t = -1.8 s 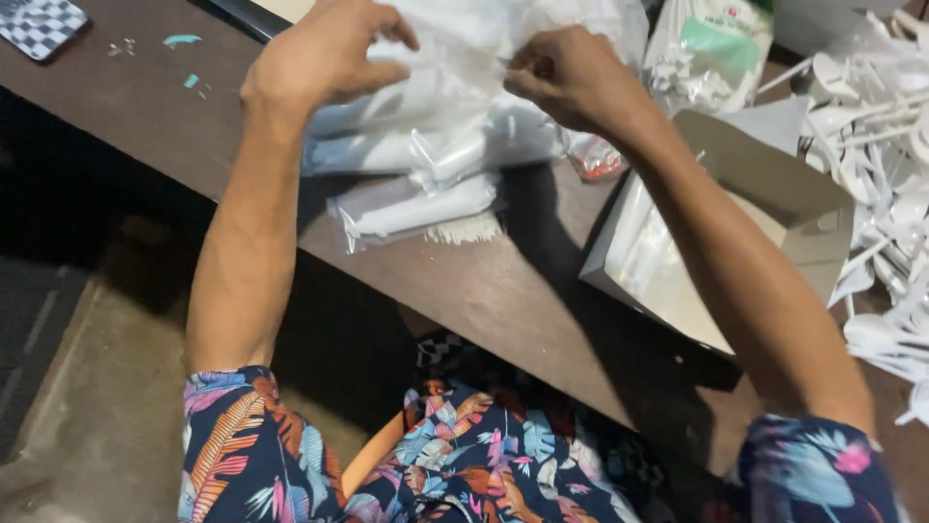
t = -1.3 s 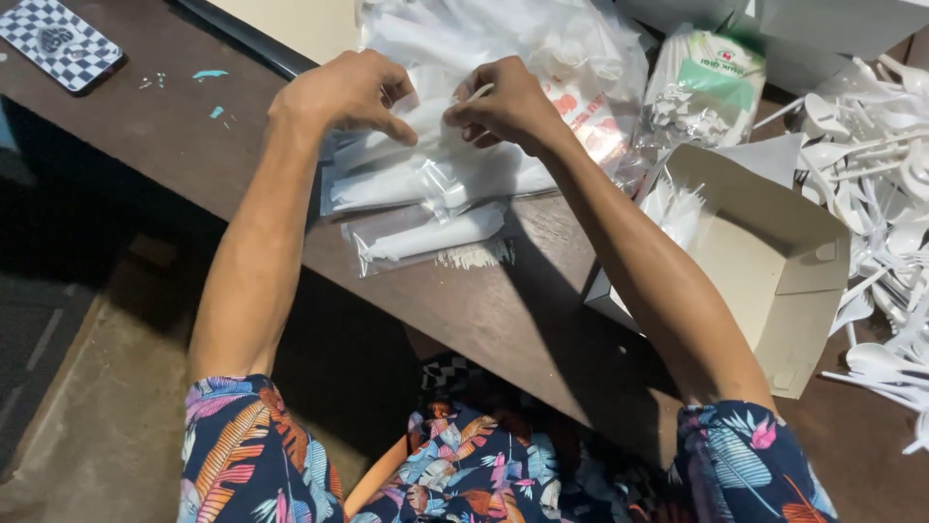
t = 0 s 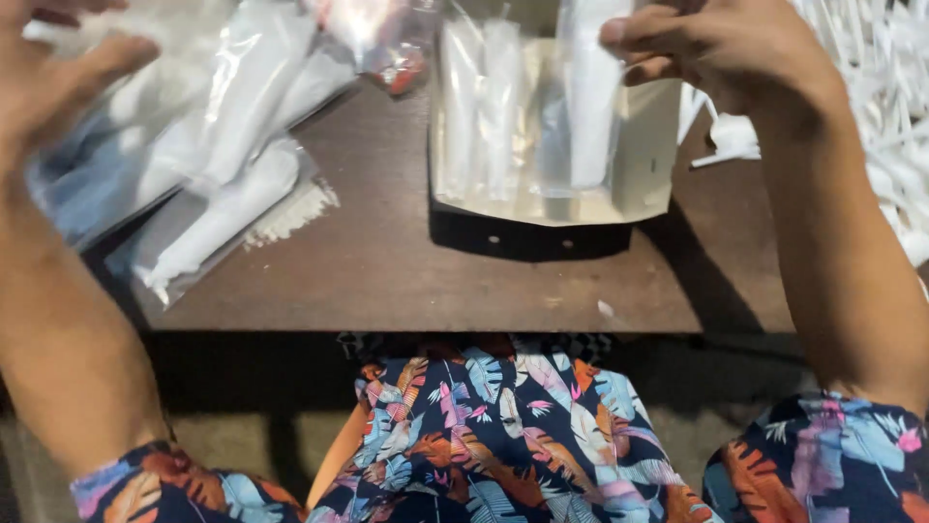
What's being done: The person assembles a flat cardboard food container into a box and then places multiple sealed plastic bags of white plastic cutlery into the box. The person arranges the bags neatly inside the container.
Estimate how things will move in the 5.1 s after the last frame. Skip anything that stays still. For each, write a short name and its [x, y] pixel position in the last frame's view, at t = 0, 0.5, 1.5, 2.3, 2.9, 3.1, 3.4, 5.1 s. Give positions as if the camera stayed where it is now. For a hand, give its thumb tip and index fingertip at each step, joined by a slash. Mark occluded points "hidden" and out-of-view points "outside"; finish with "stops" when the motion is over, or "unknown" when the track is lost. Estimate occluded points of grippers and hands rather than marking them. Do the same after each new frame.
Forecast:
sealed bag of white cutlery: [592, 94] [531, 119] [536, 121] [519, 101] [543, 116] [539, 42] stops
left hand: [150, 43]/[107, 29] outside [557, 211]/[452, 178] [535, 199]/[456, 149] [528, 211]/[485, 159] [434, 133]/[412, 95] [193, 67]/[166, 42] outside
right hand: [606, 38]/[616, 38] [550, 92]/[560, 46] [545, 83]/[572, 19] [512, 51]/outside [538, 90]/[575, 64] [535, 63]/[572, 42] [475, 6]/outside unknown

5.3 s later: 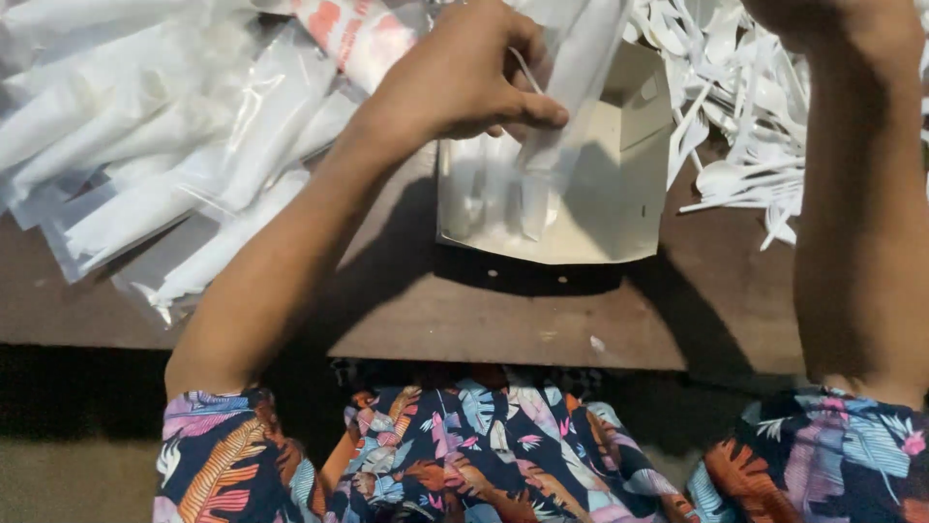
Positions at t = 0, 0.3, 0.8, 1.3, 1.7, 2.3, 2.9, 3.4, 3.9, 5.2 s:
sealed bag of white cutlery: [578, 80] [596, 152] [581, 170] [570, 152] [562, 153] [561, 166] [548, 151] stops
sealed bag of white cutlery: [46, 123] [46, 123] [46, 123] [46, 123] [46, 123] [46, 123] [46, 123] [46, 123] [35, 129] [602, 106]
left hand: [567, 125]/[539, 101] [587, 201]/[542, 161] [561, 225]/[563, 185] [560, 234]/[566, 176] [560, 232]/[563, 166] [547, 212]/[554, 160] [407, 150]/[411, 105] outside outside [594, 204]/[563, 129]

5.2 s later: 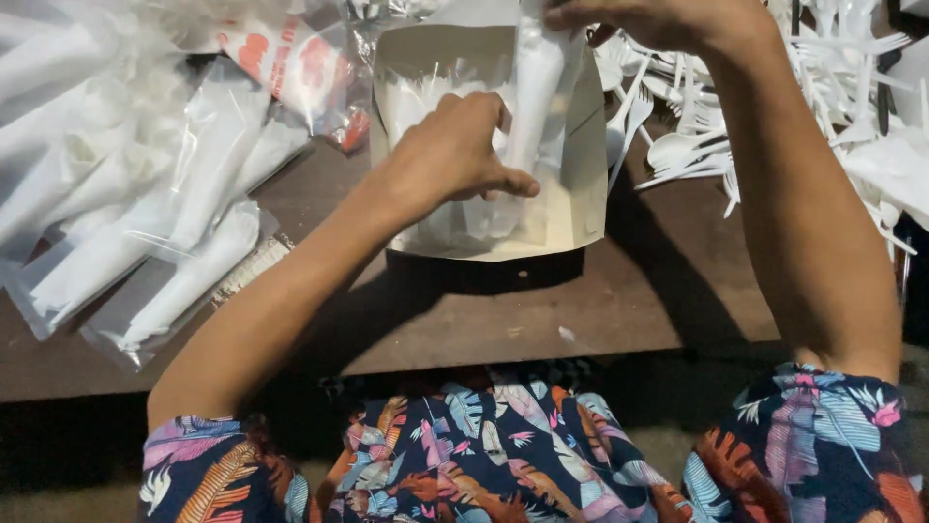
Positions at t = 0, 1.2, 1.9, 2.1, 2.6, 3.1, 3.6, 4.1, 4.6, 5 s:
sealed bag of white cutlery: [533, 102] [534, 170] [511, 173] [455, 181] stops
sealed bag of white cutlery: hidden hidden outside outside outside outside [1, 60] [1, 54] outside outside
left hand: [537, 200]/[501, 129] [528, 226]/[518, 180] [513, 231]/[514, 186] [465, 186]/[475, 144] outside outside [35, 63]/[19, 19] [83, 72]/[57, 72] [53, 42]/[7, 32] [57, 50]/[32, 40]
right hand: [551, 19]/[557, 8] [527, 129]/[516, 106] [526, 162]/[508, 117] [510, 93]/[504, 68] outside [71, 57]/[131, 15] [126, 39]/outside [126, 40]/outside [21, 6]/outside outside

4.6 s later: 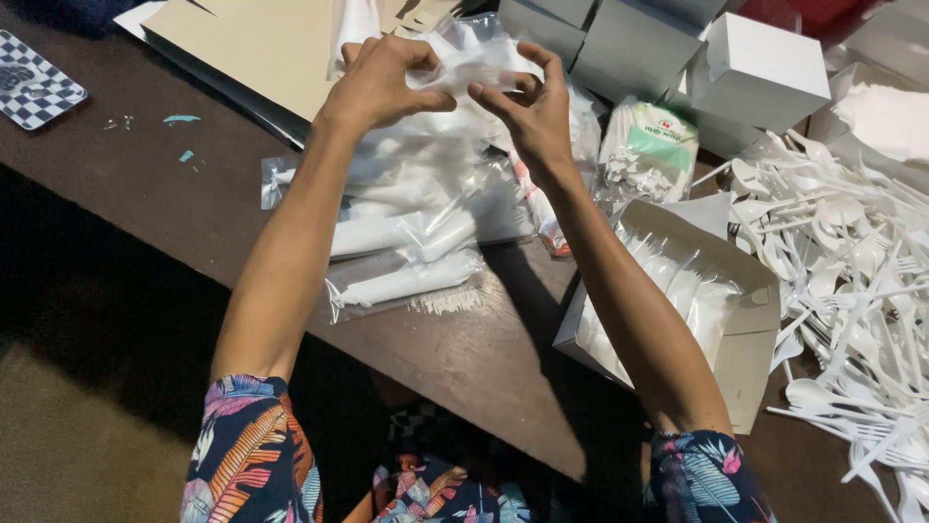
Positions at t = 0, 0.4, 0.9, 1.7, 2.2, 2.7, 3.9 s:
sealed bag of white cutlery: [472, 70] [486, 72] [610, 157] [765, 300] [736, 319] [716, 331] [704, 347]
left hand: [454, 105]/[431, 87] [475, 116]/[461, 104] [584, 200]/[559, 208] [735, 347]/[702, 346] [672, 352]/[692, 317] [670, 361]/[698, 322] [697, 361]/[696, 266]
right hand: [474, 88]/[515, 49] [513, 49]/[522, 36] [648, 111]/[654, 89] unknown

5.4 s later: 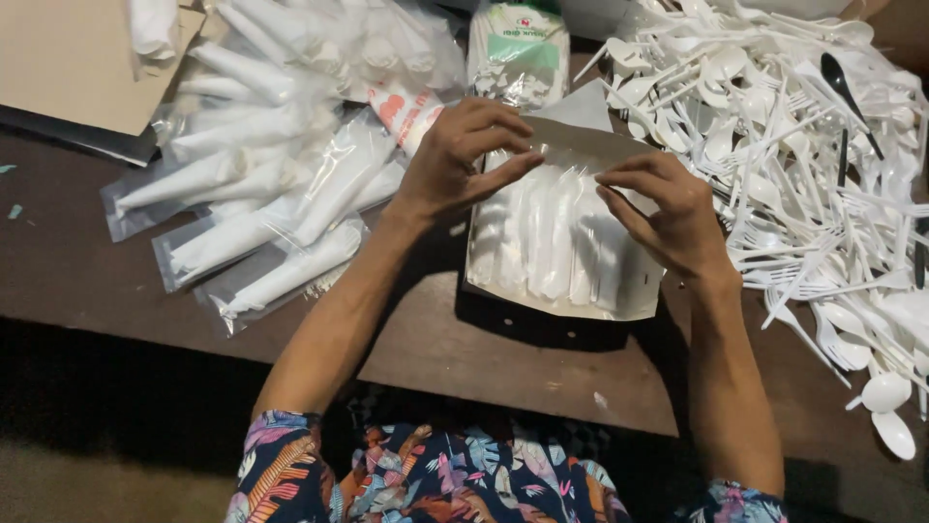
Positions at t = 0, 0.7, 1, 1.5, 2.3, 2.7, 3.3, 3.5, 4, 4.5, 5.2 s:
sealed bag of white cutlery: [338, 182] [338, 182] [338, 182] [350, 179] [353, 147] [386, 147] [417, 111] [426, 109] [443, 90] [465, 88] [538, 111]
left hand: [535, 161]/[524, 158] [417, 77]/[410, 72] [367, 103]/[353, 108] [381, 140]/[359, 111] [372, 92]/[351, 66] [404, 83]/[385, 65] [418, 143]/[432, 133] [443, 144]/[440, 145] [445, 142]/[450, 137] [457, 149]/[456, 142] [465, 94]/[465, 89]
right hand: [602, 193]/[598, 180] [605, 201]/[606, 186] [630, 181]/[635, 174] [665, 178]/[662, 171] [671, 164]/[668, 152] [453, 106]/[456, 54] [429, 59]/[434, 49] [429, 54]/[432, 46] [439, 33]/[451, 31] [481, 18]/[484, 5] [619, 127]/[596, 100]

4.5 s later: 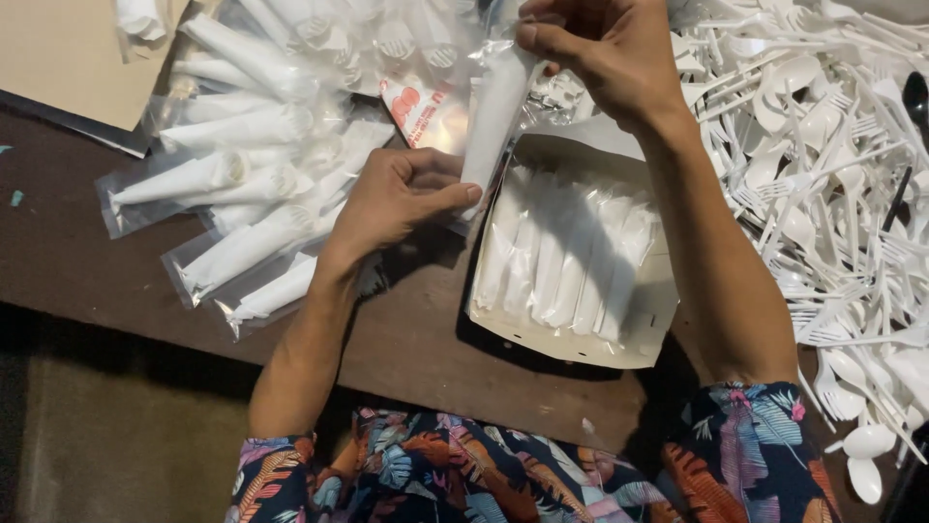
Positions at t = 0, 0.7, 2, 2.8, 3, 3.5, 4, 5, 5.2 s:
sealed bag of white cutlery: [493, 123] [573, 154] [511, 222] [499, 234] [497, 233] [502, 238] [502, 238] hidden hidden
sealed bag of white cutlery: [177, 180] [177, 180] [177, 180] [177, 180] [177, 180] [177, 180] [177, 180] [204, 171] [203, 161]
left hand: [479, 193]/[478, 178] [493, 136]/[494, 124] [520, 239]/[501, 159] [514, 242]/[498, 162] [504, 257]/[496, 169] [447, 281]/[430, 207] [244, 165]/[258, 138] [154, 209]/[144, 204] [164, 209]/[142, 191]
right hand: [520, 34]/[526, 16] [661, 176]/[641, 137] [528, 239]/[541, 186] [504, 234]/[505, 178] [503, 232]/[505, 179] [539, 142]/[542, 118] [369, 59]/[369, 59] [192, 139]/[227, 146] [181, 121]/[211, 129]

